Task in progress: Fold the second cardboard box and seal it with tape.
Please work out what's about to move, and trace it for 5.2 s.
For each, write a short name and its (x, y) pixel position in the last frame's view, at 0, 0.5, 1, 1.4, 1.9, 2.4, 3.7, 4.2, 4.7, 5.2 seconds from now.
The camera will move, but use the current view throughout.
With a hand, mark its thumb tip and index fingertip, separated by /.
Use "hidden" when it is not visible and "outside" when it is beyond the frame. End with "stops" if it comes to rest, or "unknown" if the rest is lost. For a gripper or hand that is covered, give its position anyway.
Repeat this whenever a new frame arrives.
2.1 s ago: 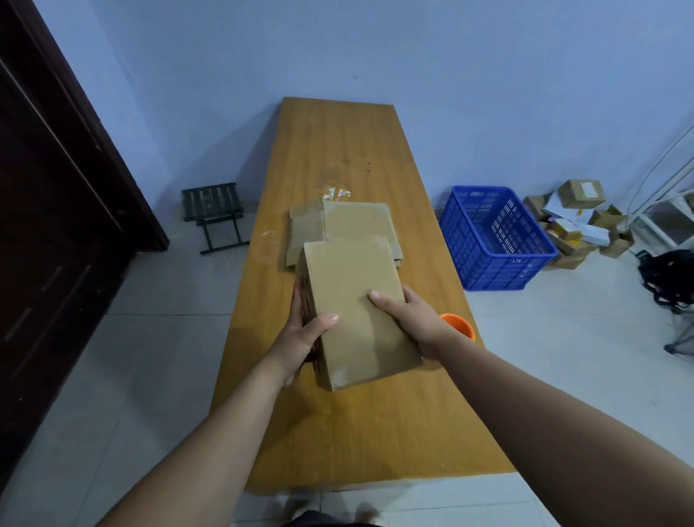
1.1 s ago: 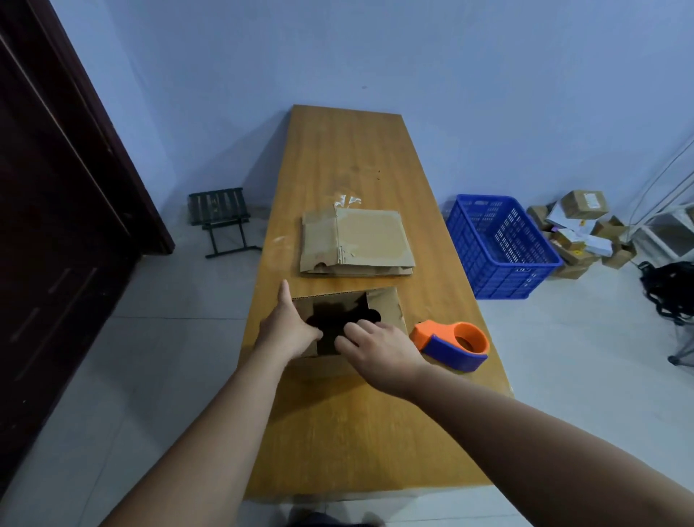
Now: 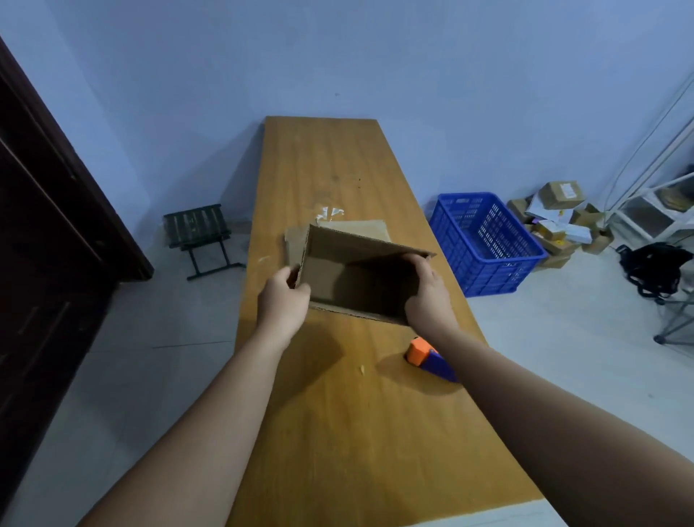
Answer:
brown cardboard box: (360, 274) (437, 246) (454, 241) (418, 244) (412, 236) stops
brown cardboard box: (345, 229) (345, 229) (345, 229) (345, 229) (345, 229) (345, 229) (308, 242) (347, 334) (359, 342) (353, 354)
left hand: (302, 280)/(295, 259) (391, 240)/(379, 235) (418, 227)/(407, 224) (378, 223)/(376, 233) (379, 223)/(365, 219) (350, 242)/(348, 240) (244, 257)/(274, 263) (279, 347)/(275, 328) (316, 345)/(296, 371) (288, 338)/(284, 361)
right hand: (420, 302)/(404, 253) (499, 244)/(487, 218) (507, 240)/(493, 223) (469, 232)/(453, 220) (460, 222)/(464, 210) (391, 227)/(387, 230) (333, 265)/(359, 239) (399, 275)/(375, 304) (400, 301)/(379, 318) (381, 354)/(369, 312)

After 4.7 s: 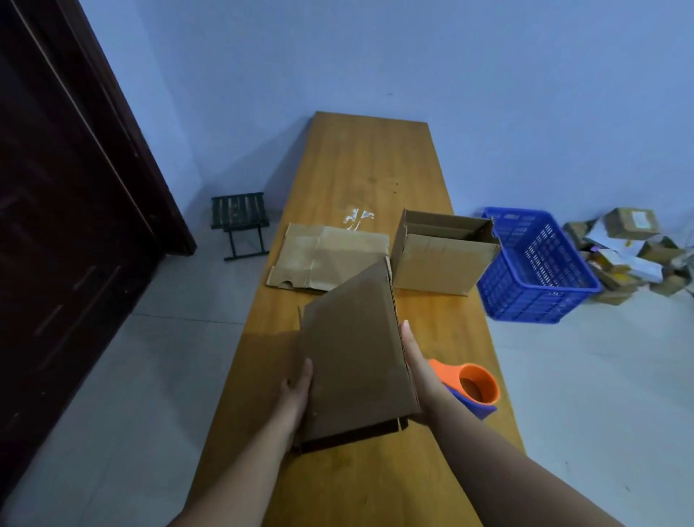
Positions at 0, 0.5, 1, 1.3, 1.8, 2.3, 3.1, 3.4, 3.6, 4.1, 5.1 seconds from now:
brown cardboard box: (354, 359) (336, 379) (326, 362) (344, 361) (339, 363) (339, 366) (335, 378) (331, 393) (328, 389) (326, 400) (301, 376)
left hand: (309, 353)/(290, 373) (282, 341)/(279, 362) (260, 313)/(295, 330) (295, 317)/(315, 319) (322, 331)/(284, 304) (296, 325)/(296, 295) (274, 369)/(312, 328) (291, 419)/(310, 347) (301, 369)/(305, 339) (285, 367)/(281, 364) (214, 364)/(255, 363)
right hand: (400, 324)/(380, 336) (369, 377)/(367, 330) (429, 308)/(394, 318) (424, 324)/(406, 329) (380, 342)/(403, 316) (390, 334)/(394, 318) (423, 315)/(377, 339) (427, 320)/(378, 345) (417, 328)/(380, 351) (387, 355)/(381, 369) (342, 389)/(395, 326)

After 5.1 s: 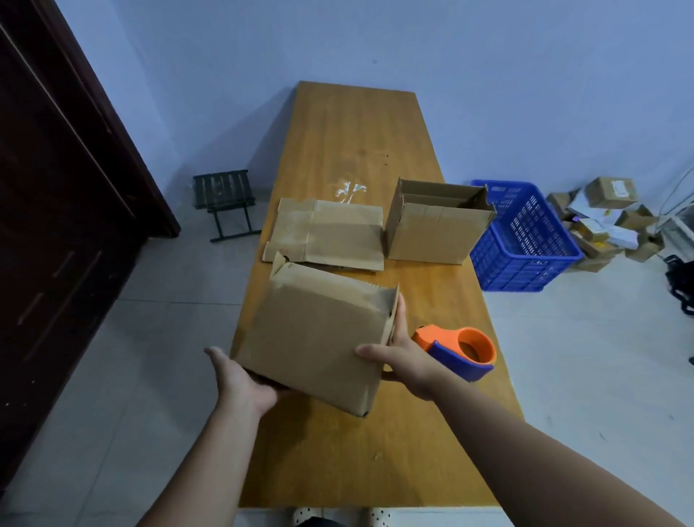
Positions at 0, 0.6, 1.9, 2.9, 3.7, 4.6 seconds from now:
brown cardboard box: (322, 335) (337, 366) (339, 361) (345, 355) (354, 358) (350, 351)
orange and blue tape dispenser: (458, 351) (458, 351) (458, 351) (458, 351) (458, 351) (465, 330)
left hand: (219, 338)/(259, 336) (262, 379)/(276, 383) (302, 316)/(287, 299) (322, 350)/(294, 319) (359, 393)/(362, 344) (336, 367)/(343, 343)
right hand: (351, 353)/(397, 293) (382, 413)/(409, 317) (373, 348)/(391, 277) (346, 353)/(372, 284) (392, 341)/(393, 320) (433, 355)/(439, 322)

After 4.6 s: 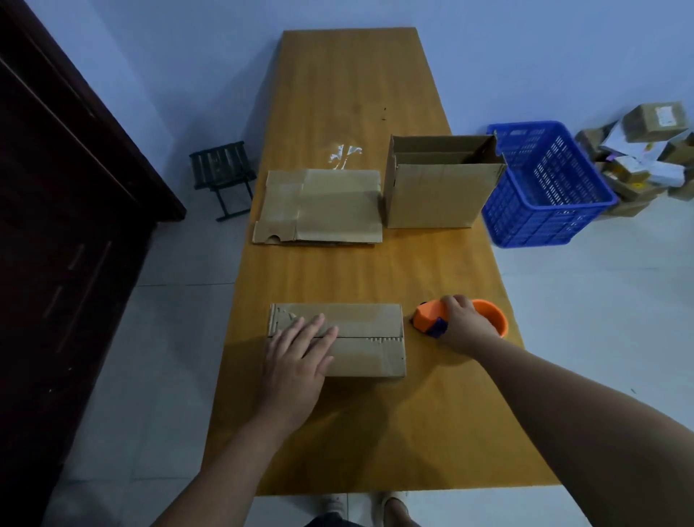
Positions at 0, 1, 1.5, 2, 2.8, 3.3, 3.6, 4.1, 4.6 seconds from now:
brown cardboard box: (337, 341) (338, 343) (336, 348) (297, 363) (285, 377) stops
orange and blue tape dispenser: (459, 319) (440, 307) (433, 292) (306, 383) (278, 374) (249, 391) (323, 370) (328, 357) (322, 334)
left hand: (326, 358)/(333, 330) (329, 353)/(333, 333) (328, 353)/(333, 328) (288, 302)/(330, 318) (280, 313)/(283, 313) (282, 316)/(286, 315) (288, 315)/(294, 322) (288, 319)/(298, 326) (260, 332)/(262, 334)
right hand: (438, 332)/(445, 295) (418, 318)/(435, 284) (426, 278)/(422, 265) (344, 326)/(324, 325) (315, 342)/(312, 326) (306, 397)/(319, 281) (354, 367)/(366, 313) (361, 345)/(364, 297) (347, 336)/(357, 291)

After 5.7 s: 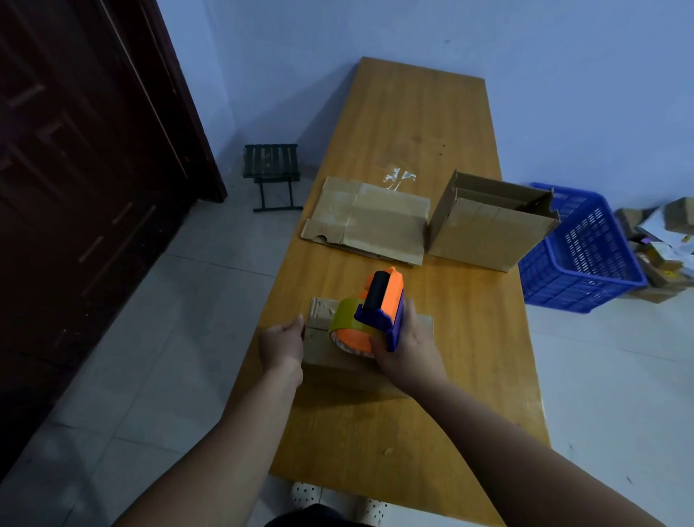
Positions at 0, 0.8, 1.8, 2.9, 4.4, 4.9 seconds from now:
brown cardboard box: (358, 353) (361, 353) (370, 355) (388, 350) (395, 347) (398, 347)
orange and blue tape dispenser: (371, 315) (374, 318) (381, 310) (438, 327) (479, 346) (477, 358)
left hand: (298, 316)/(304, 335) (323, 331)/(305, 309) (337, 308)/(325, 282) (337, 312)/(331, 291) stops
right hand: (367, 333)/(384, 298) (366, 334)/(381, 298) (381, 333)/(388, 298) (439, 344)/(446, 307) (480, 365)/(489, 331) (476, 373)/(482, 343)

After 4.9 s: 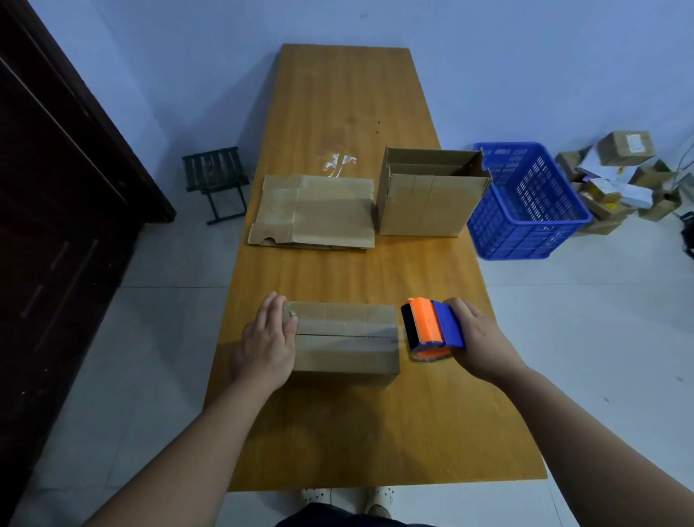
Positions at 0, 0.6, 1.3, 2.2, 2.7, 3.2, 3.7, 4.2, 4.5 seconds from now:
brown cardboard box: (338, 341) (336, 342) (303, 333) (296, 334) stops
orange and blue tape dispenser: (434, 328) (429, 338) (405, 335) (430, 347) (419, 347) (437, 344) (438, 339) (440, 347) (428, 353)
left hand: (293, 313)/(282, 291) (291, 315)/(285, 285) (370, 321)/(364, 289) stops
right hand: (436, 343)/(436, 313) (426, 350)/(432, 322) (397, 355)/(409, 326) (435, 366)/(437, 330) (408, 343)/(418, 329) (407, 345)/(417, 340) (389, 337)/(414, 335) (388, 345)/(417, 341) (375, 347)/(403, 339)

